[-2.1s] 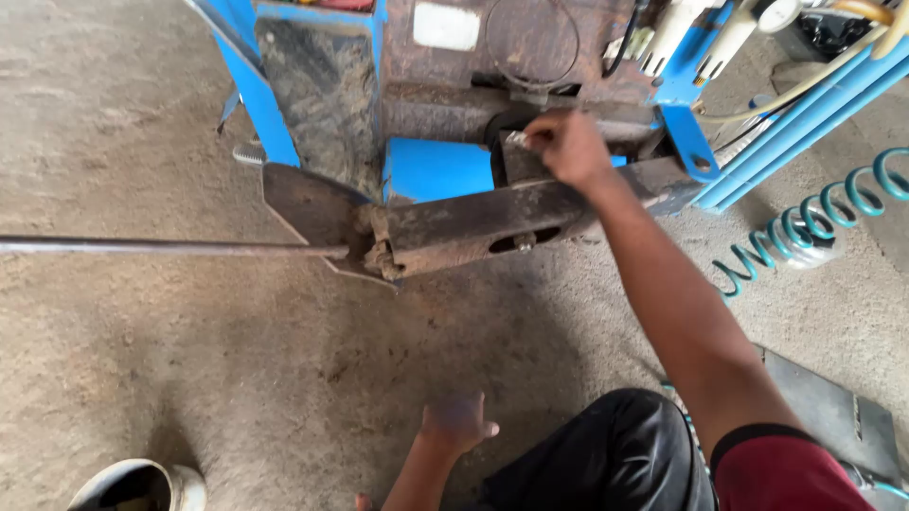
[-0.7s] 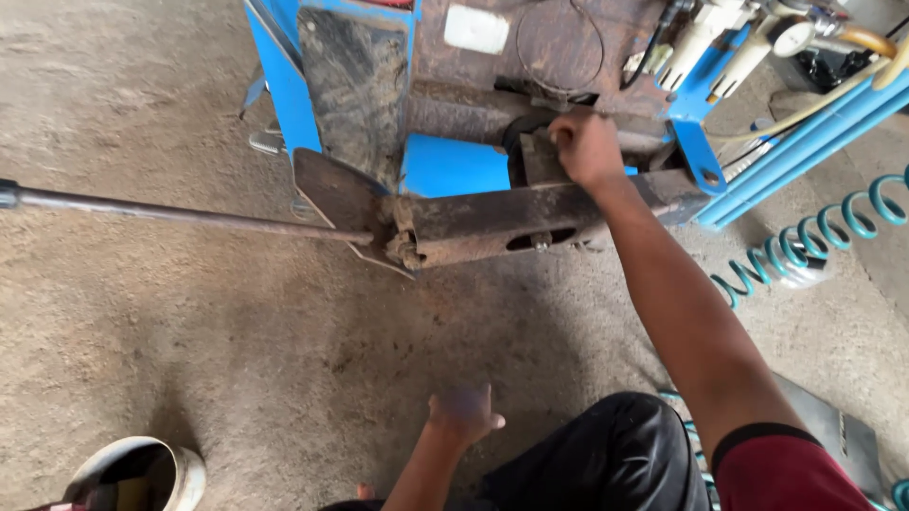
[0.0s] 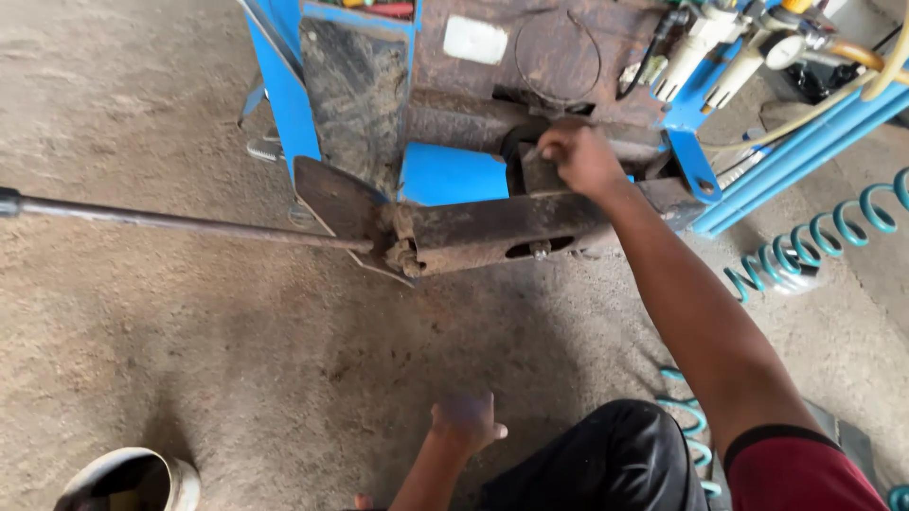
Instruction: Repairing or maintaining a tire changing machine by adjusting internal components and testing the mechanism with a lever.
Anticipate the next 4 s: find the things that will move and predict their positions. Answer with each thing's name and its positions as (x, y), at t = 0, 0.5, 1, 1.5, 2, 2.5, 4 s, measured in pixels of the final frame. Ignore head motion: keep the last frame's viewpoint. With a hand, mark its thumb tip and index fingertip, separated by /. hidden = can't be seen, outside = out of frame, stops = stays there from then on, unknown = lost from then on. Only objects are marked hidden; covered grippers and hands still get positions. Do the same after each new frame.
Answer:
small flat metal blade: hidden (531, 150) (535, 139) (533, 144) (536, 146) (531, 149) (559, 153)
left hand: (506, 432)/(482, 402) (505, 433)/(483, 400) (508, 425)/(488, 395) (511, 428)/(489, 400) (512, 427)/(489, 397) (514, 423)/(495, 386) (744, 248)/(703, 198)
right hand: (551, 152)/(545, 147) (543, 142)/(540, 142) (558, 138)/(548, 140) (545, 138)/(542, 135) (550, 143)/(552, 143) (539, 144)/(540, 143) (579, 148)/(575, 144)

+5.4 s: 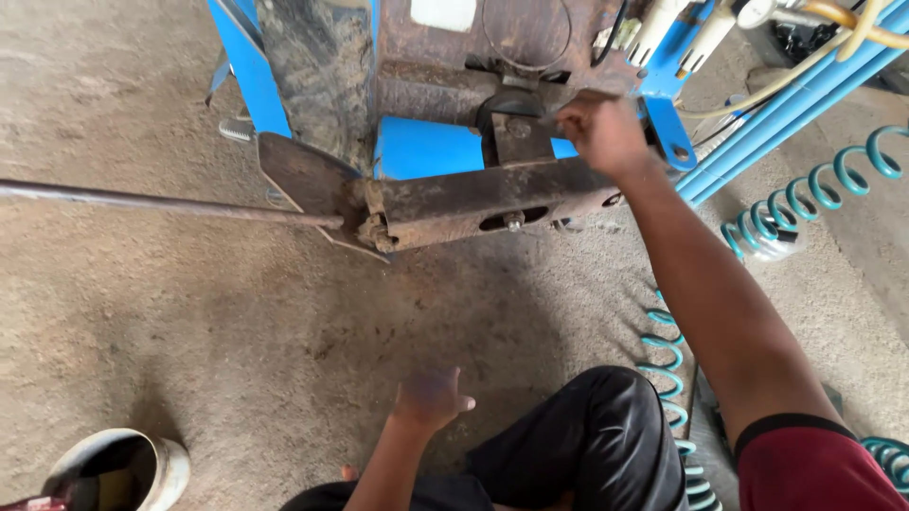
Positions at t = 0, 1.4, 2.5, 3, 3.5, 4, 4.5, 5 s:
small flat metal blade: (548, 121) (536, 137) (520, 140) (510, 148) (523, 121) (498, 143) (474, 164) (390, 211)
left hand: (471, 403)/(451, 370) (476, 404)/(456, 370) (476, 406)/(455, 374) (478, 405)/(458, 369) (468, 484)/(490, 447) (472, 381)/(458, 348) (472, 412)/(454, 382) (472, 414)/(456, 379)
right hand: (565, 123)/(558, 119) (548, 144)/(545, 138) (538, 144)/(526, 138) (529, 154)/(517, 146) (543, 125)/(529, 118) (556, 145)/(534, 141) (497, 181)/(492, 175) (432, 213)/(419, 203)

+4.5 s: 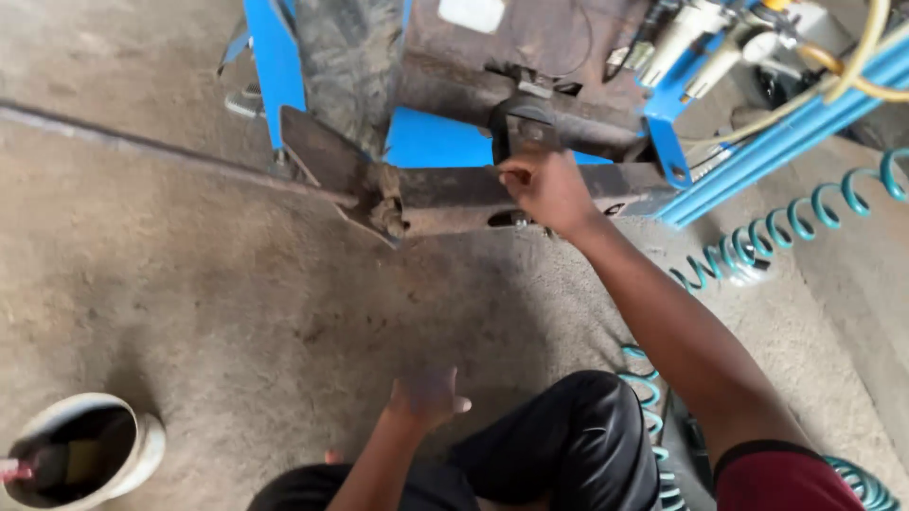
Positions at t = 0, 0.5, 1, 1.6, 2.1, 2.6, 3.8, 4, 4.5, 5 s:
small flat metal blade: (493, 169) (410, 205) (520, 186) (614, 169) hidden hidden (564, 142) (562, 138) (552, 151) (538, 160)
right hand: (513, 187)/(508, 181) (451, 211)/(439, 200) (611, 176)/(615, 179) (617, 179)/(622, 179) (552, 165)/(546, 161) (539, 168)/(533, 162) (579, 147)/(577, 144) (576, 143)/(577, 137) (567, 147)/(564, 144) (553, 160)/(550, 158)

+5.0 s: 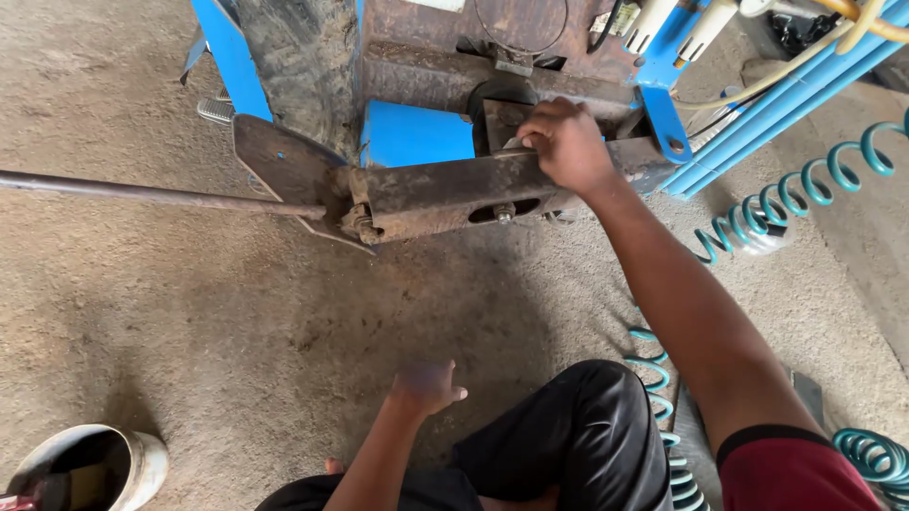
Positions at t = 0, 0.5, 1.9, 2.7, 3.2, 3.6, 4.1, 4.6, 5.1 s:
small flat metal blade: (513, 143) (504, 150) (526, 145) hidden hidden hidden (498, 160) (510, 153) (506, 150)
right hand: (529, 142)/(525, 140) (527, 151)/(521, 148) (540, 147)/(535, 141) (504, 157)/(500, 150) (495, 166)/(488, 160) (486, 171)/(483, 165) (515, 160)/(508, 153) (526, 157)/(523, 149) (518, 159)/(505, 136)

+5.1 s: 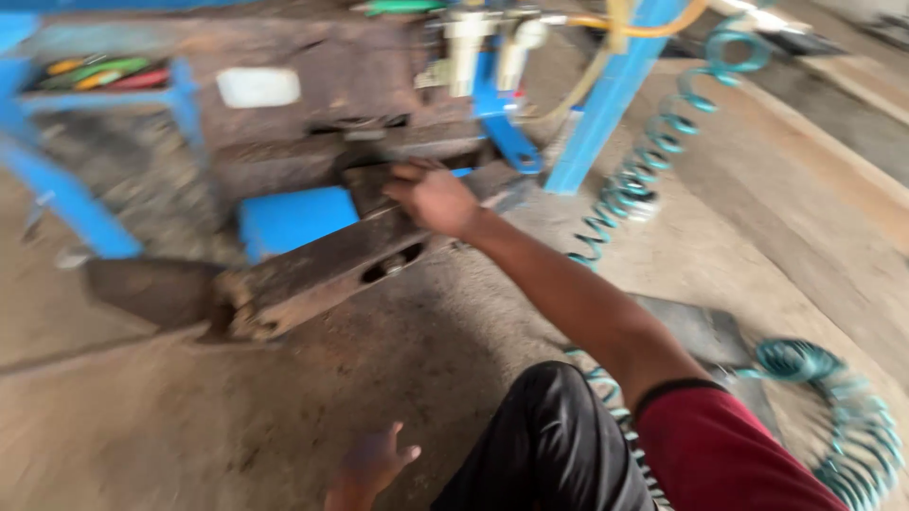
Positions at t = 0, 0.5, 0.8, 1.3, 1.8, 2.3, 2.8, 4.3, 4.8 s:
small flat metal blade: (394, 199) (388, 197) (384, 196) (379, 189) (381, 181) (385, 184) (377, 203) hidden hidden
left hand: (415, 448)/(394, 422) (425, 443)/(404, 418) stops
right hand: (407, 203)/(388, 187) (400, 193)/(396, 189) (398, 194)/(392, 191) (393, 188)/(387, 183) (393, 180)/(391, 177) (405, 187)/(395, 185) (406, 199)/(384, 195) (517, 156)/(516, 118) (554, 177)/(545, 145)

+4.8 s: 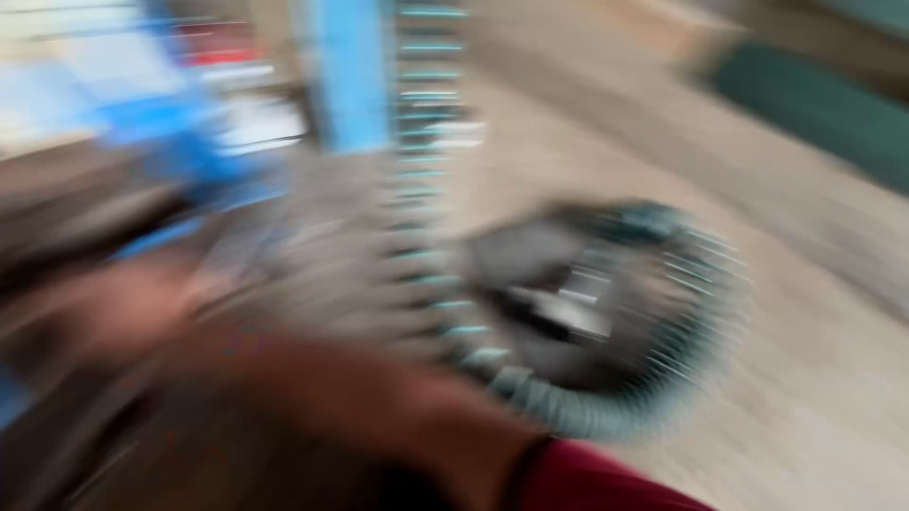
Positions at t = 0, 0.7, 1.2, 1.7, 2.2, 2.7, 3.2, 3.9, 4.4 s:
right hand: (226, 264)/(176, 238) outside (3, 374)/outside outside outside outside outside outside outside

